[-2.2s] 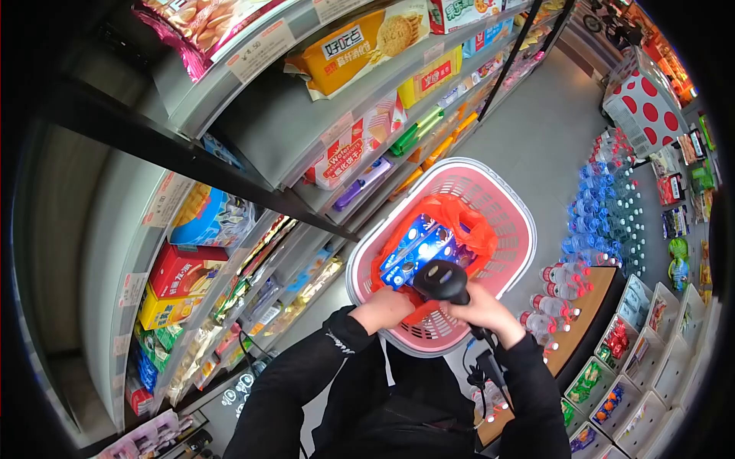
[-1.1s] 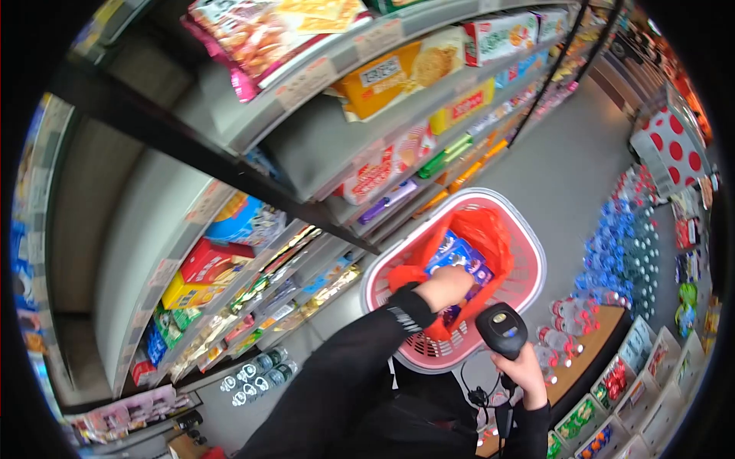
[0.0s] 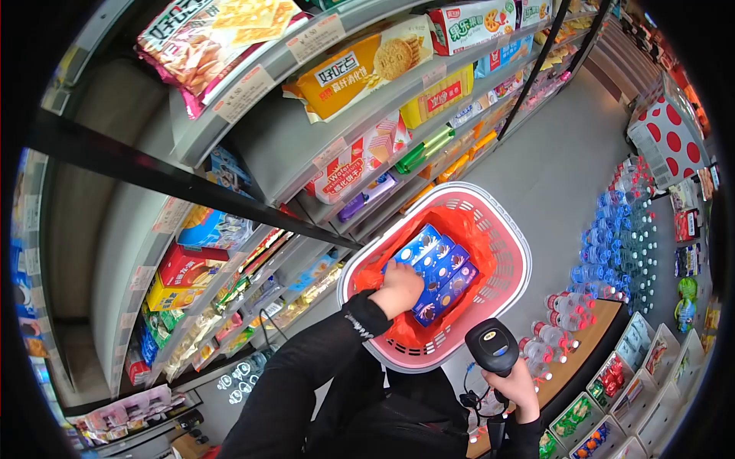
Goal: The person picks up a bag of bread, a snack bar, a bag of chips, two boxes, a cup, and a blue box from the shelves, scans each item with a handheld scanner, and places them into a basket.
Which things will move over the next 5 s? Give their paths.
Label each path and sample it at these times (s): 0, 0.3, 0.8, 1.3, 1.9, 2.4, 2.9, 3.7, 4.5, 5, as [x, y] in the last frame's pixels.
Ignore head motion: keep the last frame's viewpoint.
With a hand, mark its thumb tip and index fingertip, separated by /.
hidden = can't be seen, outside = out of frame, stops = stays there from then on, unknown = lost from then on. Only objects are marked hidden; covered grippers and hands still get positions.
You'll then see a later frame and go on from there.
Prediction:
black handheld barcode scanner: [493, 347] [481, 346] [393, 388] [247, 394] [204, 400] [202, 402] [199, 401] [207, 398] [216, 399] [291, 421]
red and clear bag of bread: [139, 372] [139, 372] [139, 372] [139, 372] [147, 367] [158, 359] [156, 360] [147, 373] [164, 402] [222, 419]
left hand: [410, 289]/[409, 286] [405, 331]/[411, 312] [299, 388]/[303, 372] [168, 389]/[162, 374] [134, 366]/[131, 362] [138, 361]/[138, 359] [134, 364]/[137, 362] [125, 375]/[131, 370] [154, 422]/[157, 413] [201, 431]/[208, 414]
right hand: [484, 375]/[488, 359] [475, 377]/[478, 357] [393, 419]/[395, 401] [261, 419]/[256, 408] [216, 422]/[211, 408] [216, 427]/[208, 410] [212, 424]/[206, 409] [219, 421]/[214, 406] [232, 424]/[223, 405] [312, 449]/[299, 425]

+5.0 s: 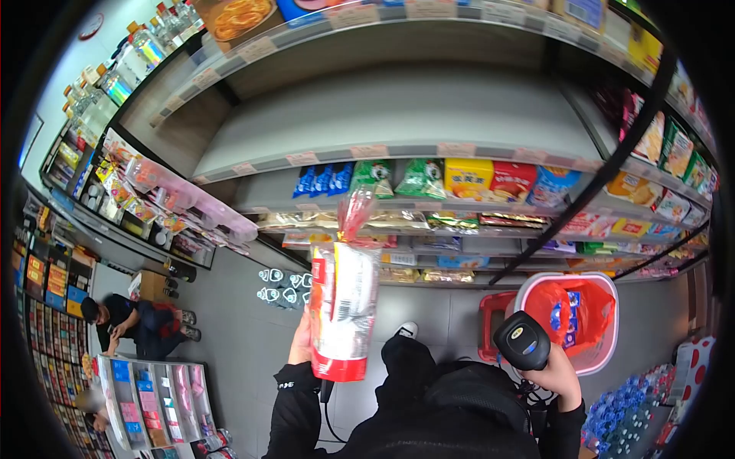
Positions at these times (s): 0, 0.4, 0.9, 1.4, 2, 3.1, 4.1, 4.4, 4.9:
black handheld barcode scanner: [521, 341] [570, 374] [604, 382] [611, 395] [613, 416] [585, 397] [596, 398] [598, 412] [597, 415]
red and clear bag of bread: [343, 308] [480, 327] [595, 356] [608, 366] [580, 343] [614, 335] [565, 304] [586, 314] [587, 317]
left hand: [307, 301]/[332, 292] [436, 322]/[439, 309] [572, 362]/[562, 317] [574, 380]/[582, 326] [579, 323]/[591, 334] [607, 324]/[620, 328] [573, 282]/[577, 290] [590, 278]/[580, 295] [605, 293]/[591, 298]
right hand: [522, 373]/[524, 347] [562, 402]/[567, 379] [583, 406]/[600, 378] [588, 412]/[606, 388] [591, 435]/[617, 405] [575, 422]/[575, 405] [585, 417]/[587, 399] [586, 427]/[590, 410] [586, 429]/[591, 413]

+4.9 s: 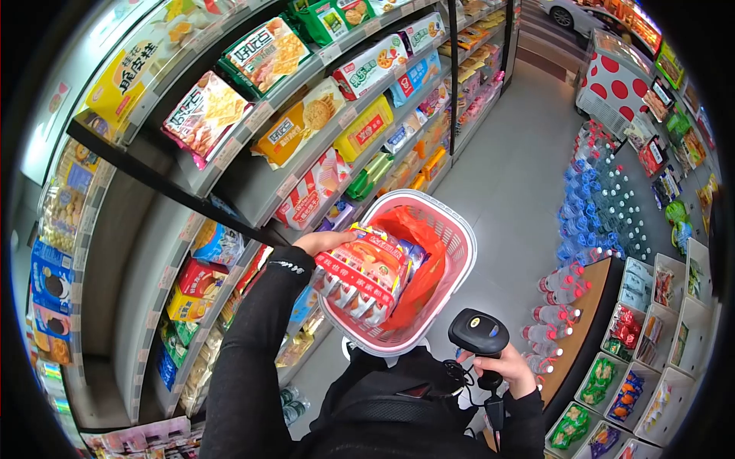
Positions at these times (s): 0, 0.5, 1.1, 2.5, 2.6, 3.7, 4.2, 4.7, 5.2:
black handheld barcode scanner: [479, 334] [489, 338] [462, 333] [416, 219] [419, 218] [428, 198] [437, 226] [384, 325] [268, 370]
red and clear bag of bread: [364, 273] [388, 252] [389, 242] [389, 274] [395, 274] stops
red plastic bag: [404, 264] [404, 264] [404, 264] [386, 274] stops
left hand: [358, 236]/[358, 250] [385, 224]/[370, 236] [396, 240]/[375, 219] [385, 261]/[364, 258] [390, 258]/[371, 255] [343, 295]/[352, 288] [314, 312]/[314, 300] [302, 383]/[301, 369] [170, 382]/[170, 377]
right hand: [474, 362]/[467, 339] [483, 363]/[477, 341] [459, 360]/[452, 337] [421, 244]/[415, 222] [422, 244]/[417, 222] [425, 223]/[425, 216] [441, 255]/[440, 241] [393, 358]/[389, 334] [283, 394]/[273, 380]

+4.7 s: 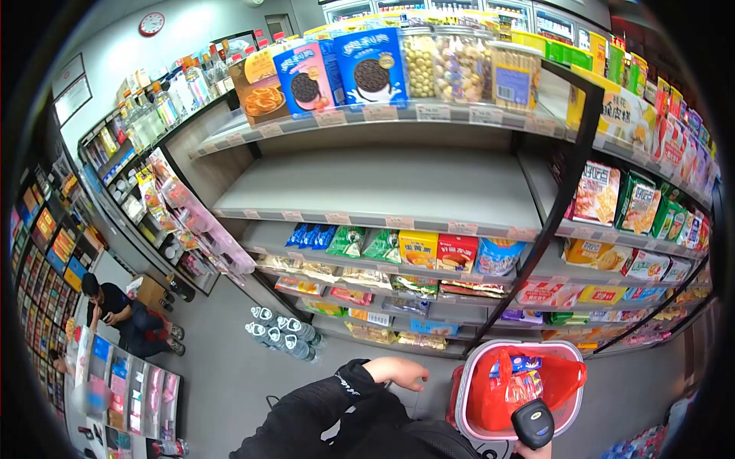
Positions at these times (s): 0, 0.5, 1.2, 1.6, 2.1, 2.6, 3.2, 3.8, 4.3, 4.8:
black handheld barcode scanner: [533, 423] [436, 367] [352, 318] [352, 313] [336, 304] [395, 344] [504, 424] [520, 456] [514, 458] [511, 447]
blue snack bar: [296, 235] [296, 235] [293, 243] [273, 255] [311, 280] [368, 317] [481, 389] [528, 378] [500, 372] [512, 364]
left hand: [420, 390]/[424, 379] [316, 255]/[319, 252] [295, 226]/[298, 224] [270, 242]/[284, 251] [311, 263]/[329, 279] [376, 300]/[385, 318] [486, 371]/[492, 391] [522, 388]/[524, 373] [498, 377]/[500, 358] [506, 394]/[509, 386]
right hand: [515, 445]/[524, 430] [424, 392]/[428, 376] [338, 338]/[349, 322] [341, 335]/[351, 318] [331, 324]/[340, 308] [388, 369]/[398, 349] [495, 446]/[505, 427] outside outside outside/[504, 452]

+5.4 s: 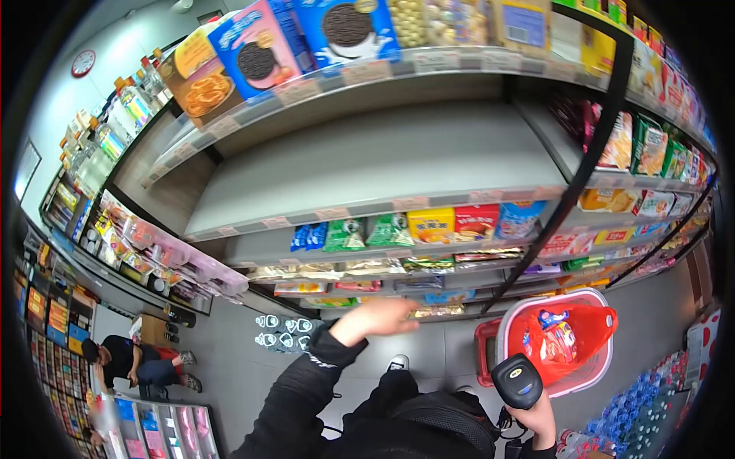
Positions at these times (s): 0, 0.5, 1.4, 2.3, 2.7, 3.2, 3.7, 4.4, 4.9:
black handheld barcode scanner: [517, 381] [425, 349] [374, 323] [456, 360] [552, 405] [577, 430] [575, 424] [570, 405] [512, 372]
blue snack bar: [301, 238] [306, 242] [303, 284] [405, 326] [529, 332] [550, 342] [530, 332] hidden hidden
left hand: [415, 326]/[418, 307] [306, 225]/[301, 218] [293, 265]/[317, 272] [408, 304]/[427, 317] [539, 323]/[544, 311] [549, 350]/[555, 335] [531, 322]/[536, 310] [507, 392]/[516, 379] [340, 244]/[338, 240]
right hand: [508, 406]/[514, 387] [415, 376]/[422, 354] [373, 350]/[379, 324] [451, 391]/[459, 362] [540, 430]/[550, 408] [564, 449]/[572, 436] [564, 443]/[570, 430] [559, 427]/[565, 412] [500, 399]/[506, 382]

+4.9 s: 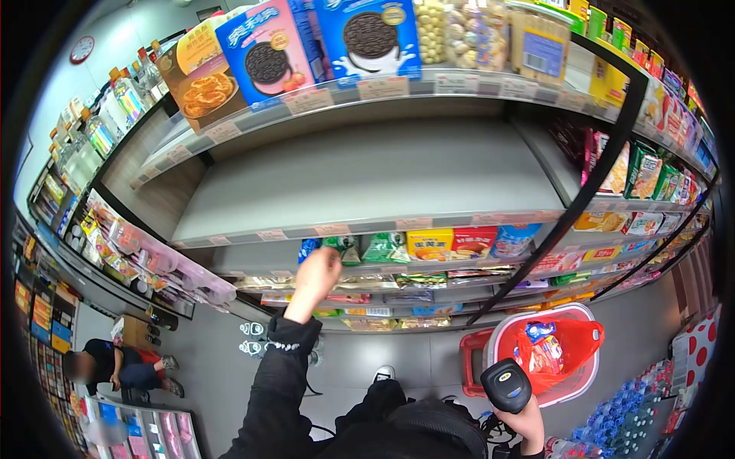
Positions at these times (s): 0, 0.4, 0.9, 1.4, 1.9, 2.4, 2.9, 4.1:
black handheld barcode scanner: [506, 386] [445, 367] [397, 349] [361, 338] [392, 357] [464, 383] [561, 422] [573, 418]
blue snack bar: [308, 249] [315, 254] [276, 274] [316, 310] [349, 320] [415, 340] [556, 341] [550, 341]
left hand: [337, 259]/[334, 255] [324, 235]/[318, 223] [268, 261]/[285, 261] [306, 286]/[330, 302] [348, 302]/[368, 319] [424, 320]/[436, 340] [572, 344]/[571, 316] [543, 386]/[551, 370]
right hand: [495, 411]/[500, 395] [433, 395]/[440, 373] [394, 380]/[398, 358] [365, 370]/[368, 343] [391, 392]/[395, 362] [460, 415]/[466, 390] [548, 444]/[556, 426] [563, 439]/[568, 425]

